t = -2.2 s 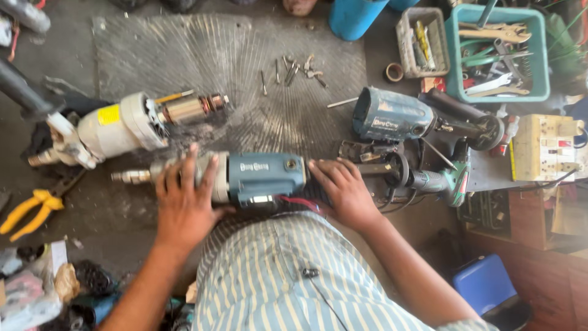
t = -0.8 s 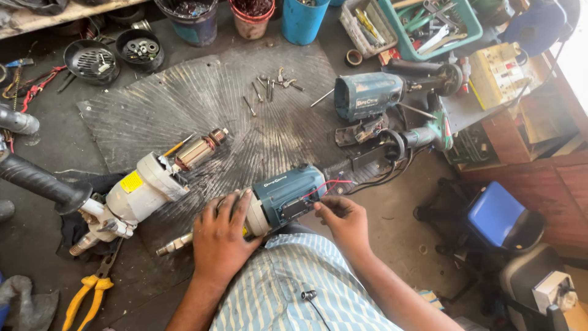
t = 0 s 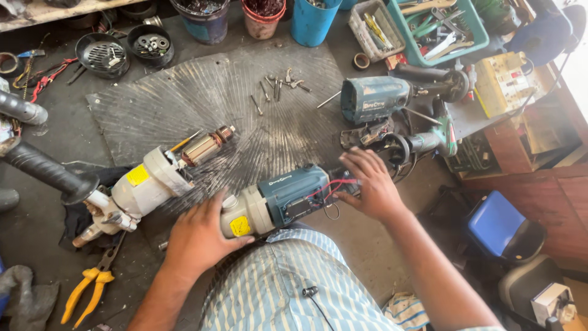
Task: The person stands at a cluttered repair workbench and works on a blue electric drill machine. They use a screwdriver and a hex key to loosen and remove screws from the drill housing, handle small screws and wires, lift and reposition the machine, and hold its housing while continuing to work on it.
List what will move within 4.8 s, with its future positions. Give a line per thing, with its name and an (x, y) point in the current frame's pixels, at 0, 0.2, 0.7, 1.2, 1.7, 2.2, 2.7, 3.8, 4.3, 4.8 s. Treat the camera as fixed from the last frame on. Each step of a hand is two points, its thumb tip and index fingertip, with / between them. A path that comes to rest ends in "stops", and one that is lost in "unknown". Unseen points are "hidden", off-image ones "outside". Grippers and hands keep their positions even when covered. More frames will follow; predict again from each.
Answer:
blue electric drill with grey gearbox and red wires: (278, 202) (279, 200) (263, 190) (258, 192) (258, 192) (258, 192) (258, 192) (258, 192) (250, 201) (234, 206)
left hand: (251, 240)/(225, 187) (247, 242)/(226, 194) (228, 229)/(217, 185) (216, 229)/(214, 223) (205, 224)/(209, 216) (113, 269)/(94, 259) (113, 267)/(111, 256) (168, 254)/(174, 246) (238, 232)/(212, 195) (232, 232)/(206, 191)
right hand: (337, 195)/(343, 160) (347, 188)/(336, 164) (328, 174)/(321, 161) (343, 177)/(322, 182) (336, 154)/(319, 184) (286, 236)/(304, 236) (270, 271)/(281, 271) (332, 201)/(337, 199) (363, 160)/(372, 155) (402, 149)/(405, 142)

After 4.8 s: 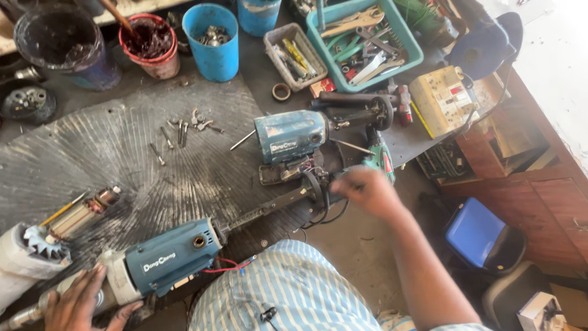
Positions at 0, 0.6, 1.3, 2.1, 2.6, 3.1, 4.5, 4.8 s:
blue electric drill with grey gearbox and red wires: (147, 267) (145, 266) (143, 266) (157, 259) (167, 253) (160, 257) (145, 264) (150, 263)
silver L-shaped hex key: (243, 140) (243, 140) (243, 140) (243, 140) (243, 140) (243, 140) hidden (143, 187)
left hand: (139, 302)/(102, 258) (144, 292)/(104, 246) (137, 288)/(97, 244) unknown
right hand: (336, 186)/(341, 175) (383, 119)/(395, 100) (366, 126)/(370, 118) unknown

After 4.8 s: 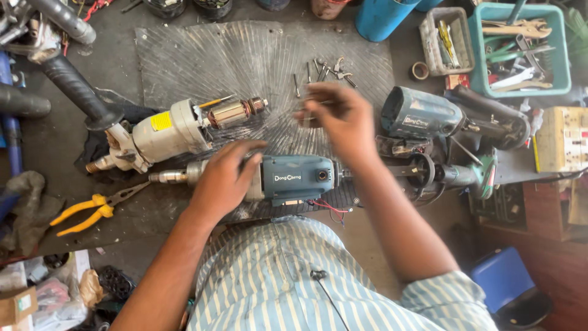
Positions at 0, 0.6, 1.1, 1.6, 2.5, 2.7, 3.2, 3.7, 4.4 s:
silver L-shaped hex key: (306, 109) (283, 133) (285, 134) (284, 134) (282, 134) (282, 136) (270, 167) (278, 178) hidden
left hand: (260, 157)/(262, 144) (273, 150)/(278, 157) (274, 152)/(279, 156) (273, 151)/(278, 158) (281, 208)/(275, 155) (278, 210)/(274, 151) (259, 203)/(261, 150) (255, 208)/(263, 157) (264, 199)/(268, 148)
right hand: (313, 107)/(311, 91) (280, 94)/(278, 84) (280, 95)/(278, 86) (278, 94)/(276, 86) (276, 99)/(278, 93) (276, 101)/(278, 95) (294, 139)/(282, 161) (292, 237)/(285, 211) (297, 211)/(293, 201)

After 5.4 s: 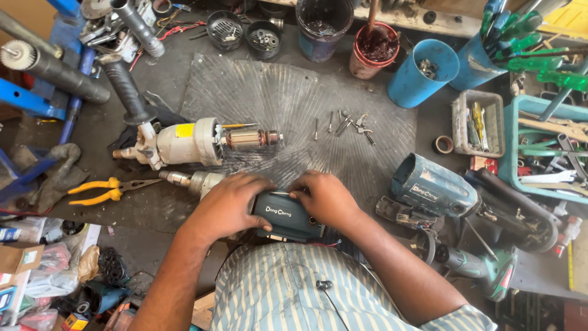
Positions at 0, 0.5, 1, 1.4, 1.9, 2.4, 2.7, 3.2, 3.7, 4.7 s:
silver L-shaped hex key: hidden (299, 194) (303, 199) (299, 200) (321, 199) (324, 200) (323, 202) (323, 204) stops
left hand: (266, 232)/(270, 184) (288, 194)/(282, 187) (282, 172)/(284, 187) (282, 177)/(279, 192) (320, 205)/(316, 199) (317, 205)/(313, 201) (314, 207)/(315, 202) (313, 207)/(315, 204) (311, 207)/(313, 203) (321, 207)/(321, 195)
right hand: (294, 196)/(292, 191) (313, 192)/(310, 183) (330, 204)/(331, 208) (325, 206)/(325, 210) (330, 213)/(329, 203) (335, 197)/(338, 213) (335, 201)/(335, 217) (335, 200)/(332, 212) (335, 208)/(332, 214) (335, 207)/(337, 194)

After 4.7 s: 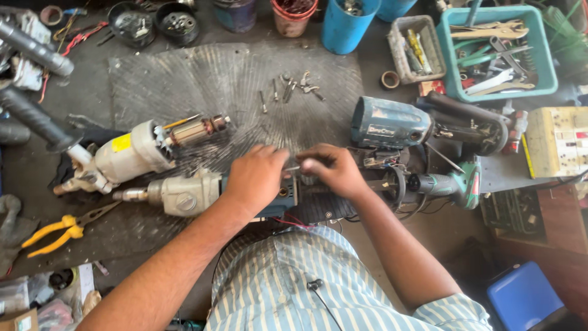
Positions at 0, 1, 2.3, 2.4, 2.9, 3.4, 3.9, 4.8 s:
silver L-shaped hex key: (294, 168) (292, 168) (292, 165) (291, 165) (290, 165) (285, 171) (281, 170) (254, 172)
left hand: (287, 171)/(283, 159) (292, 179)/(283, 165) (282, 169)/(283, 167) (288, 175)/(281, 161) (281, 172)/(279, 168) (278, 174)/(278, 168) (271, 169)/(265, 162) (234, 179)/(234, 174)
right hand: (301, 167)/(300, 154) (300, 171)/(300, 162) (308, 162)/(306, 150) (311, 156)/(306, 144) (295, 178)/(299, 151) (297, 170)/(296, 160) (290, 174)/(288, 166) (269, 172)/(273, 167)

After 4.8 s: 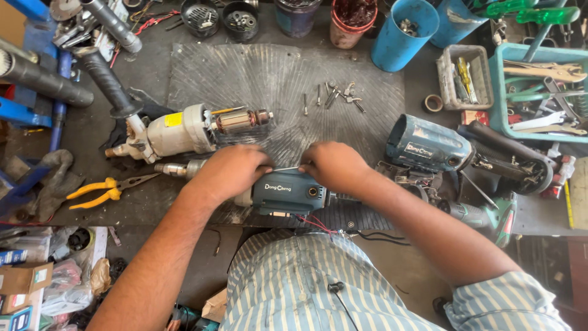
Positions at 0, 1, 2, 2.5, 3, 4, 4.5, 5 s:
silver L-shaped hex key: (287, 169) (284, 169) (360, 177) (291, 195) (290, 229) (284, 182) (273, 180) (268, 182)
left hand: (267, 173)/(268, 168) (270, 173)/(266, 169) (307, 121)/(307, 116) (269, 189)/(276, 183) (254, 247)/(251, 240) (257, 219)/(256, 168) (259, 217)/(258, 161) (259, 218)/(257, 160)
right hand: (301, 172)/(306, 168) (300, 168)/(306, 167) (367, 191)/(365, 182) (307, 218)/(305, 208) (276, 239)/(275, 228) (281, 184)/(285, 165) (269, 186)/(271, 167) (266, 186)/(268, 169)

